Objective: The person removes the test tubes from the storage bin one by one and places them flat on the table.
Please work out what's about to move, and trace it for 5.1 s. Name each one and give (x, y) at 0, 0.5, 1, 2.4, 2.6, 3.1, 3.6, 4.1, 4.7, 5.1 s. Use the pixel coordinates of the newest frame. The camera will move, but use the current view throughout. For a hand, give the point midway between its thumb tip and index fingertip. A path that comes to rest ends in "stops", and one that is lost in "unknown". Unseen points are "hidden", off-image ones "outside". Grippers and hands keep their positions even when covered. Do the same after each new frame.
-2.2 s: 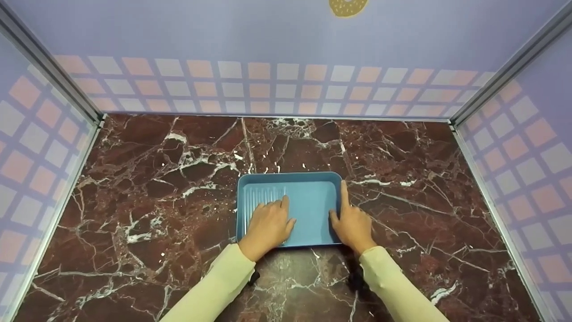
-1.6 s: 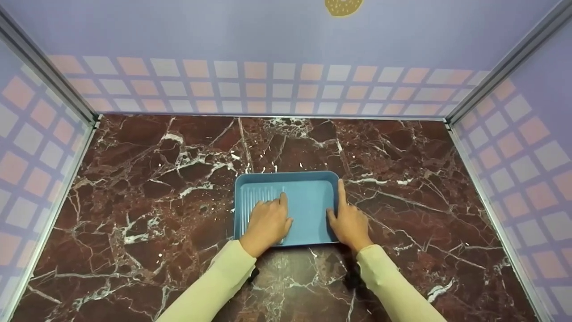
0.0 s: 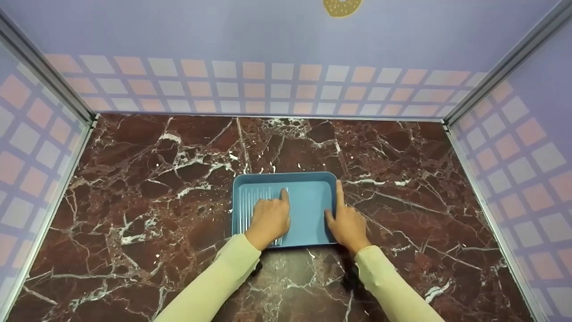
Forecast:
left hand: (281, 196) (282, 196) (280, 195) (276, 193) (274, 193) stops

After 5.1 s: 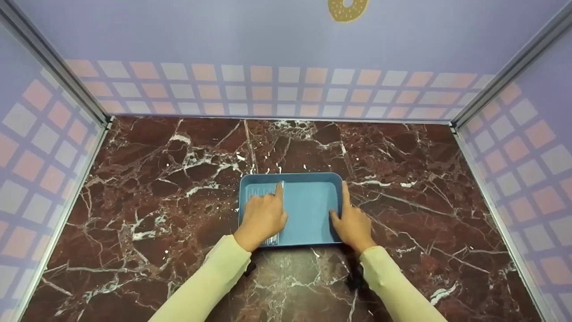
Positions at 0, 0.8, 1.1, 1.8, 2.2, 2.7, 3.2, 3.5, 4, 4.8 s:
clear test tube: (280, 212) (276, 212) (275, 212) (273, 212) (270, 211) (267, 211) (265, 211) (263, 210) (260, 211) (255, 212)
left hand: (276, 193) (272, 191) (271, 192) (270, 191) (268, 191) (266, 190) (262, 190) (260, 190) (257, 191) (253, 190)

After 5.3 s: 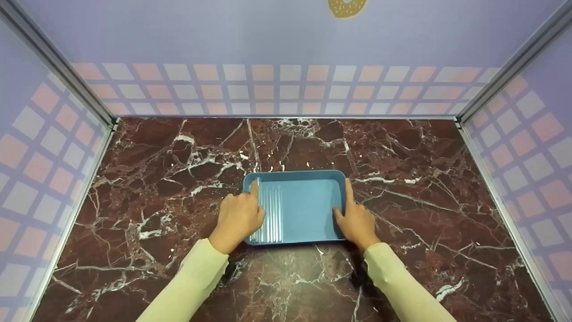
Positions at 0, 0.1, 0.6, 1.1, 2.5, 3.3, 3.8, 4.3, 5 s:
clear test tube: (256, 210) (255, 210) (251, 211) (248, 212) (242, 213) (240, 213) (238, 213) (235, 213) (233, 215)
left hand: (254, 189) (254, 189) (250, 190) (247, 190) (239, 194) (237, 193) (236, 193) (232, 193) (230, 196)

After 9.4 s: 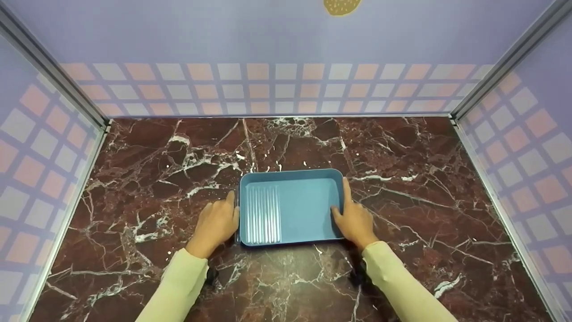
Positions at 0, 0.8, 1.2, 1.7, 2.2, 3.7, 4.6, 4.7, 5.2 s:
left hand: (233, 195) (234, 194) (238, 194) (245, 193) (250, 193) (258, 194) (264, 194) stops

